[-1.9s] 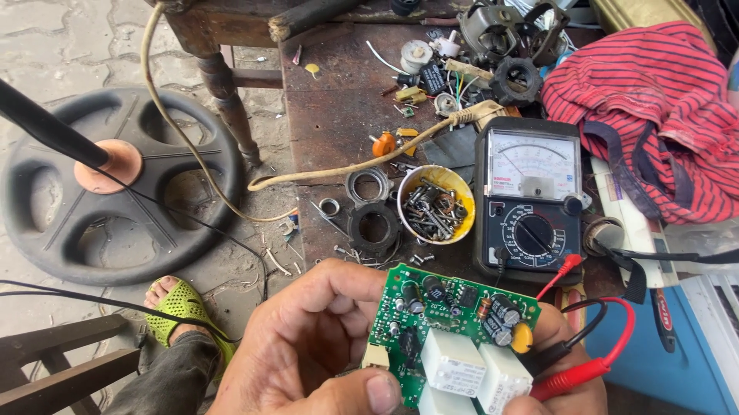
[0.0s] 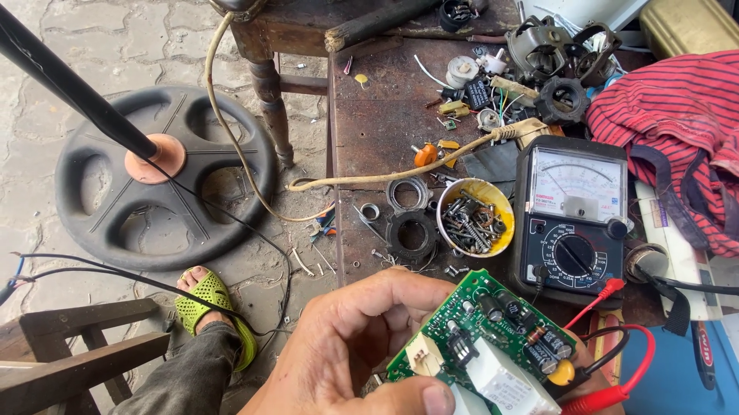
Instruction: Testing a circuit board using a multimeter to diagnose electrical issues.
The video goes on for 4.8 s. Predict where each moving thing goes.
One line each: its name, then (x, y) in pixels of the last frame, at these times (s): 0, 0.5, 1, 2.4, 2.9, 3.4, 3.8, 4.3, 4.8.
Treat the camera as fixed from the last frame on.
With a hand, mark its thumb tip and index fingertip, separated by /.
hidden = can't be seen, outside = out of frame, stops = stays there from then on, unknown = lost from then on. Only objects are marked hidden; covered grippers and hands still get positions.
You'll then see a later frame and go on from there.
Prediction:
green circuit board: (485, 355) (484, 357) (477, 343) (399, 316) (402, 300) stops
red multimeter probe: hidden hidden (569, 398) (568, 372) (543, 393) (532, 358) (527, 340) (508, 341) (492, 337)
black multimeter probe: hidden hidden (576, 355) (564, 352) (533, 381) (385, 310) (375, 311) (395, 316) (398, 324)
left hand: (452, 393)/(476, 308) (449, 393)/(477, 313) (430, 344)/(448, 294) (396, 381)/(392, 278) (430, 359)/(418, 339) (407, 327)/(404, 309) (411, 288)/(407, 284) (424, 289)/(420, 287) (425, 292)/(421, 292)

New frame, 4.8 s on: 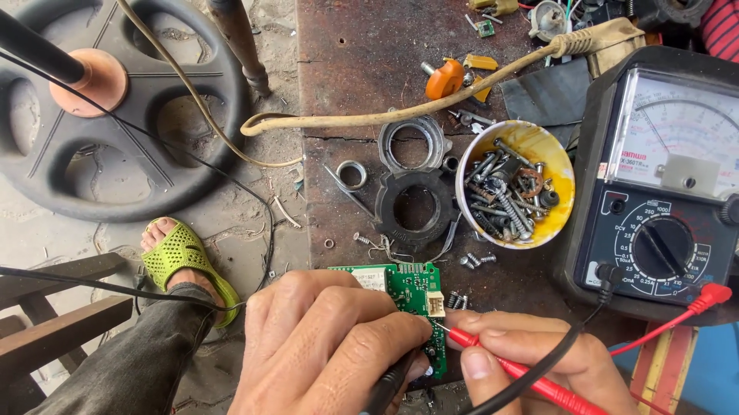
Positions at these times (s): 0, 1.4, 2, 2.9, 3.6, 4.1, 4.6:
red multimeter probe: (531, 379) (523, 387) (522, 390) (518, 387) (498, 383) stops
black multimeter probe: (388, 386) (414, 381) (411, 379) (408, 375) (401, 365) (408, 378) (410, 378)
left hand: (435, 332)/(427, 325) (460, 335)/(451, 321) (467, 341)/(451, 326) (459, 337)/(446, 322) (435, 327)/(430, 313) (465, 339)/(449, 321) (461, 336)/(449, 322)
right hand: (477, 347)/(486, 343) (468, 345)/(475, 354) (474, 342)/(469, 358) (469, 349)/(471, 354) (458, 351)/(467, 350) (457, 357)/(466, 341) (457, 362)/(464, 341)

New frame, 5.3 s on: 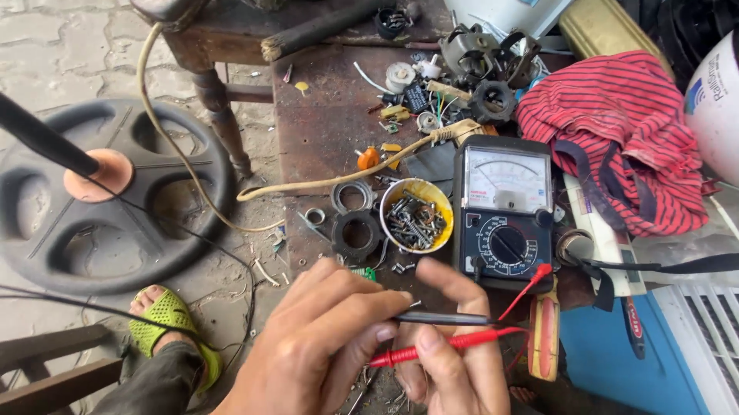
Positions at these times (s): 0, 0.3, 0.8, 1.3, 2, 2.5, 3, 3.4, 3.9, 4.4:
green circuit board: (364, 278) (364, 278) (364, 278) (364, 278) (364, 278) (364, 278) (364, 278) (346, 315) outside outside
red multimeter probe: (445, 345) (472, 323) (392, 303) (357, 289) (365, 294) (367, 326) (341, 303) (329, 266) outside outside
black multimeter probe: (439, 318) (478, 313) (469, 326) (460, 340) (475, 329) (464, 332) (439, 360) (437, 314) outside outside
left hand: (388, 327)/(406, 300) (399, 352)/(404, 300) (381, 308)/(384, 288) (375, 304)/(379, 292) (382, 314)/(385, 303) (390, 347)/(386, 342) (365, 334)/(365, 317) (336, 299)/(321, 303) outside outside
right hand: (427, 335)/(414, 277) (453, 316)/(437, 306) (449, 301)/(431, 308) (411, 322)/(407, 310) (421, 323)/(411, 314) (406, 330)/(402, 316) (388, 344)/(399, 322) (388, 318)/(386, 309) outside outside

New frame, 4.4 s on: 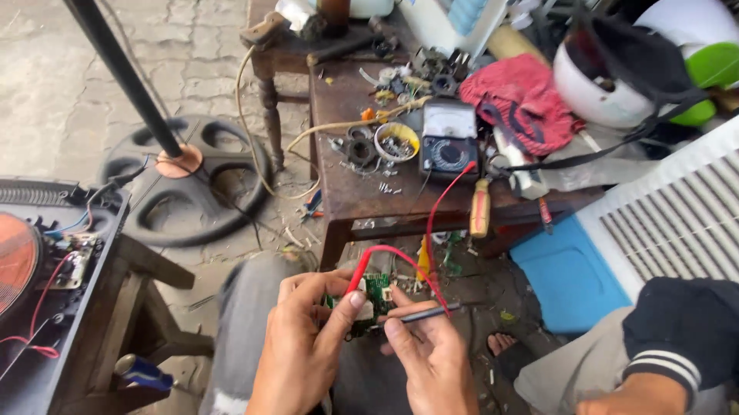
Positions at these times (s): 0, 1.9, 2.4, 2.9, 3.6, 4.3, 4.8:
green circuit board: (366, 300) hidden (350, 278) (353, 275) (352, 273) (351, 273) (354, 291)
red multimeter probe: (357, 277) hidden (336, 313) (342, 310) (346, 300) (343, 302) (369, 305)
black multimeter probe: (423, 314) hidden (428, 336) (409, 330) (403, 329) (412, 331) (488, 390)

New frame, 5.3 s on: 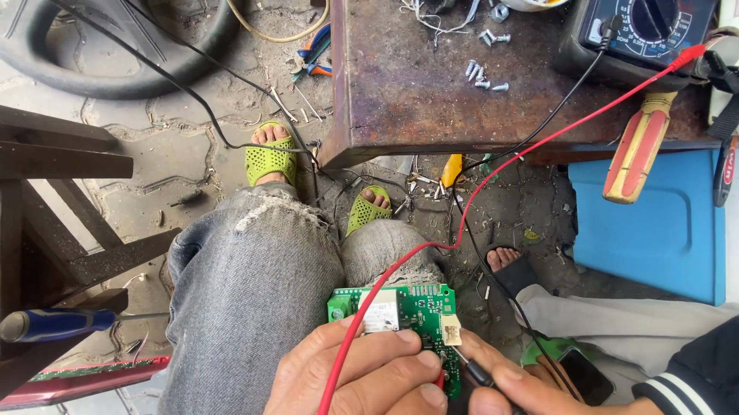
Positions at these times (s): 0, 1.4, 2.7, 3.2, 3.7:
green circuit board: (402, 334) (404, 336) (401, 340) (406, 325) (410, 311)
black multimeter probe: (485, 382) (471, 383) (455, 382) hidden hidden
left hand: (430, 394)/(439, 374) (433, 389)/(439, 364) (419, 389)/(432, 363) (278, 132)/(280, 144) (400, 333)/(427, 316)
right hand: (501, 365)/(435, 332) (500, 371)/(459, 343) (483, 392)/(428, 353) unknown

